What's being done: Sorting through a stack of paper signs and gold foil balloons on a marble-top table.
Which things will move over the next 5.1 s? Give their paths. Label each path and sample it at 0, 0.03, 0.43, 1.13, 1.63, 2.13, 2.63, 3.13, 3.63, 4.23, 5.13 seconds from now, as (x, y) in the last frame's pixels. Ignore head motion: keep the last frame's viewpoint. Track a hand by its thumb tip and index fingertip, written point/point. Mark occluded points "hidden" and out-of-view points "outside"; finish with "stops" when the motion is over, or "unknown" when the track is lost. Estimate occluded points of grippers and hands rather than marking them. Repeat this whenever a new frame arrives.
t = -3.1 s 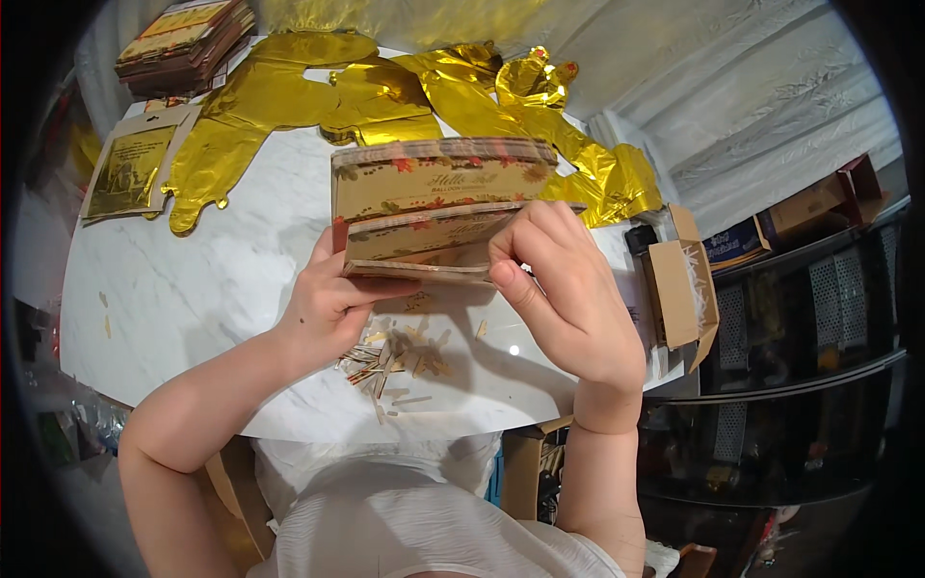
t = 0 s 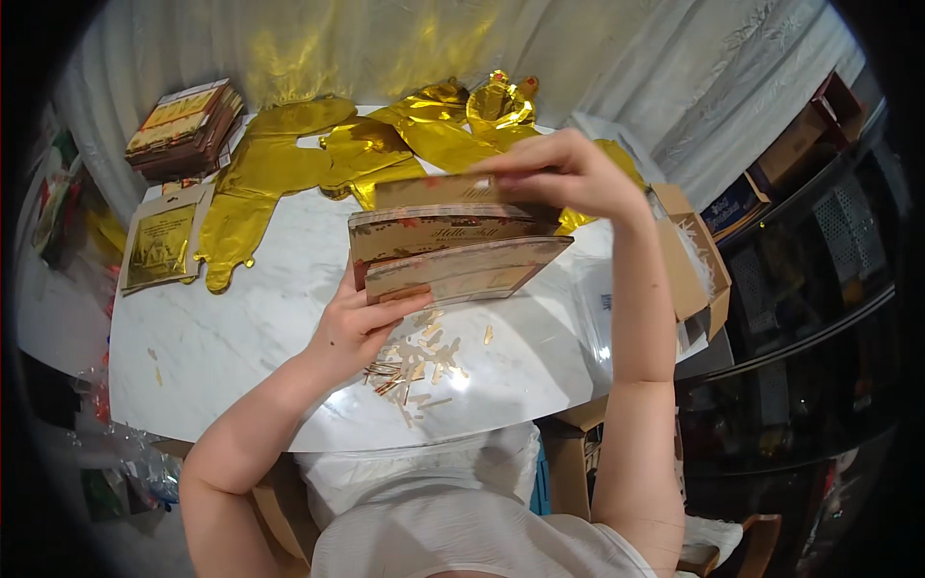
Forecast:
stack of Hello Fall paper cards: (455, 253) (454, 252) (445, 245) (438, 241) (438, 242) (439, 242) (436, 243) (441, 249) (438, 247) (439, 242) (432, 238)
right hand: (513, 187)/(482, 167) (500, 193)/(467, 177) (496, 221)/(484, 203) (494, 262)/(488, 252) (497, 272)/(494, 263) (497, 292)/(500, 276) (503, 299)/(505, 280) (515, 288)/(513, 269) (492, 292)/(511, 272) (472, 291)/(496, 261) (491, 268)/(488, 256)

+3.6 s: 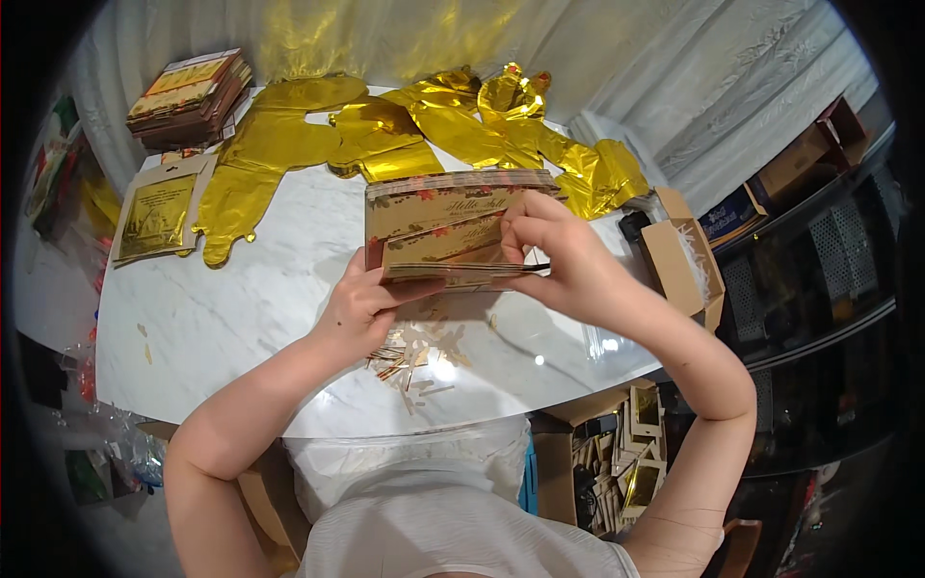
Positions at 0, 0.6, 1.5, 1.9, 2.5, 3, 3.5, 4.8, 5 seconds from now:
right hand: (506, 280)/(527, 260) (486, 278)/(514, 248) (504, 256)/(504, 243) (500, 293)/(502, 258) (492, 292)/(522, 254) (495, 256)/(511, 237) (497, 240)/(496, 217) (495, 276)/(499, 257) (509, 244)/(511, 209)

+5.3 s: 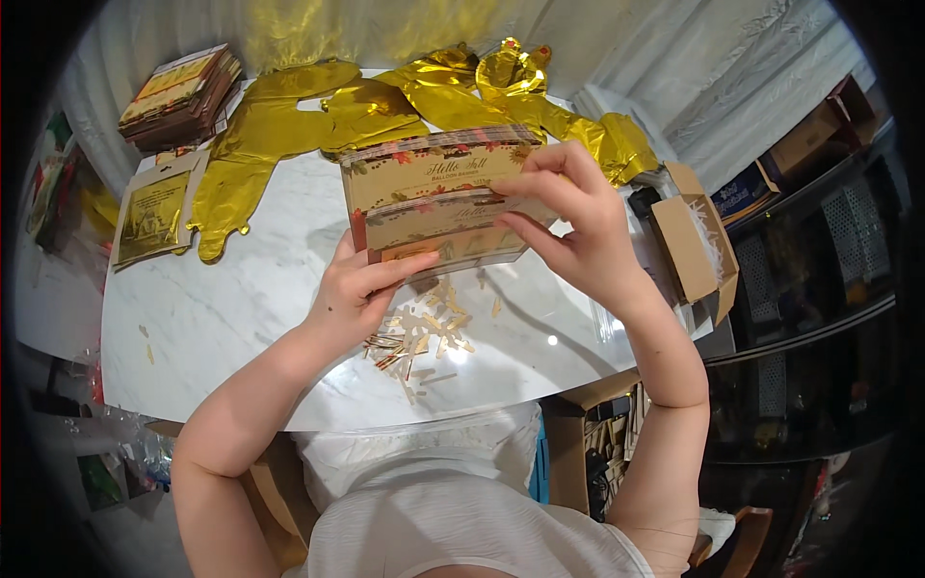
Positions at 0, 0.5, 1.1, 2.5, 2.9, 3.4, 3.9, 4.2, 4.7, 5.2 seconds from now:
stack of Hello Fall paper cards: (441, 199) (442, 198) (456, 204) (439, 201) (441, 201) (441, 200) (450, 208) (455, 206) (463, 213) (436, 224)
single Hello Fall paper card: hidden (456, 243) (665, 117) hidden hidden hidden hidden hidden hidden hidden
left hand: (391, 280)/(436, 260) (394, 290)/(434, 276) (400, 295)/(443, 277) (391, 294)/(431, 277) (388, 293)/(429, 276) (388, 290)/(433, 274) (393, 293)/(436, 275) (399, 292)/(436, 274) (392, 281)/(439, 264) (387, 284)/(374, 231)
right hand: (511, 217)/(503, 184) (517, 235)/(512, 218) (736, 158)/(745, 141) (505, 221)/(506, 205) (488, 258)/(511, 242) (499, 246)/(509, 225) (489, 210)/(489, 198) (493, 272)/(482, 259) (522, 218)/(515, 192) (482, 246)/(507, 192)

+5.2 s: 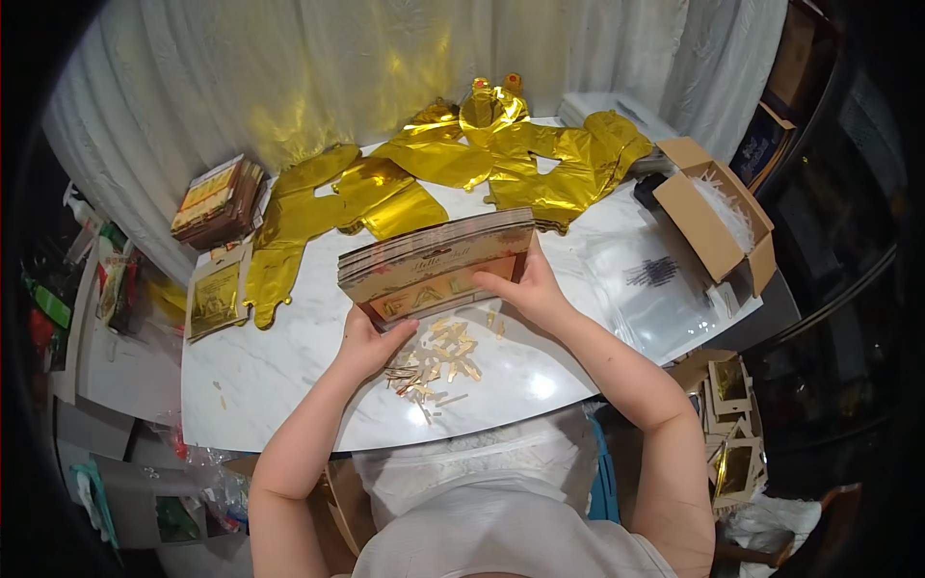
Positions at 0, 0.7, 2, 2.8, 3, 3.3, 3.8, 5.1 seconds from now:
stack of Hello Fall paper cards: (438, 267) (425, 266) (237, 395) (223, 390) stops
pile of small paper scraps: (434, 358) (434, 358) (434, 358) (399, 430) (406, 460) (435, 449) (431, 446) (125, 533)
left hand: (411, 326)/(393, 284) (397, 308)/(383, 279) (215, 431)/(207, 408) (410, 412)/(454, 401) (392, 425)/(430, 402) (407, 425)/(461, 419) (419, 425)/(469, 422) unknown
right hand: (476, 278)/(490, 224) (469, 281)/(473, 241) (469, 309)/(448, 287) (400, 442)/(369, 413) (406, 472)/(370, 448) (460, 323)/(448, 289) (418, 375)/(405, 324) (501, 335)/(507, 365)

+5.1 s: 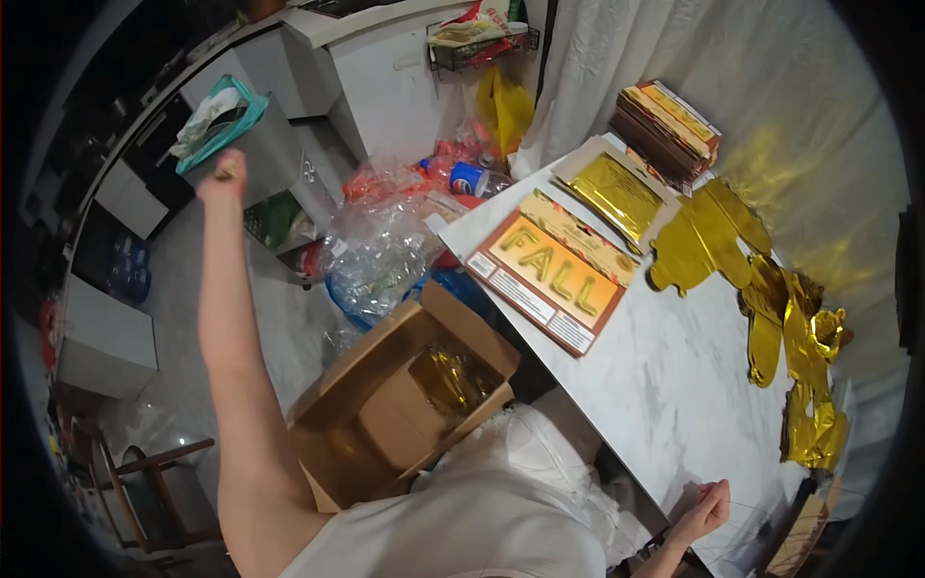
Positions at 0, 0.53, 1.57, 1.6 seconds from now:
left hand: (202, 163)/(211, 148) (268, 111)/(268, 102) (724, 377)/(737, 376) (739, 369)/(750, 369)
right hand: (724, 482)/(699, 496) (715, 498)/(687, 513) (769, 434)/(776, 437) (769, 434)/(774, 437)

